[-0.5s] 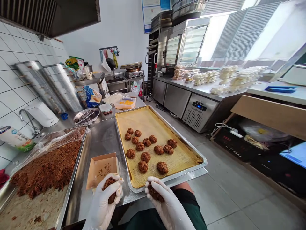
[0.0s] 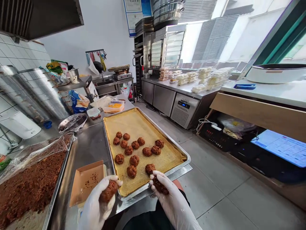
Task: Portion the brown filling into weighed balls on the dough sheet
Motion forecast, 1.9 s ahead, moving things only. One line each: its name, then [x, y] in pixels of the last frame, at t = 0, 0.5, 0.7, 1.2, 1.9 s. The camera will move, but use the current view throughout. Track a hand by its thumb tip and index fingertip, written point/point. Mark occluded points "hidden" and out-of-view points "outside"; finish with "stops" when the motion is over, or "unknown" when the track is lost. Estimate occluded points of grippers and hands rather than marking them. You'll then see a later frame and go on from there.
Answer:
brown filling portion: [109, 191] [113, 178] [117, 172] [132, 183] [131, 185]
brown filling lump: [160, 185] [164, 180] [167, 175] [174, 159] [182, 158]
brown filling ball: [132, 171] [132, 171] [132, 171] [133, 171] [141, 180]
left hand: [109, 178]/[116, 178] [124, 174]/[123, 171] [128, 167]/[127, 170] [136, 170]/[135, 164] [153, 160]/[150, 149]
right hand: [158, 174]/[154, 172] [162, 168]/[159, 167] [166, 165]/[163, 163] [175, 151]/[171, 149] [185, 153]/[181, 149]

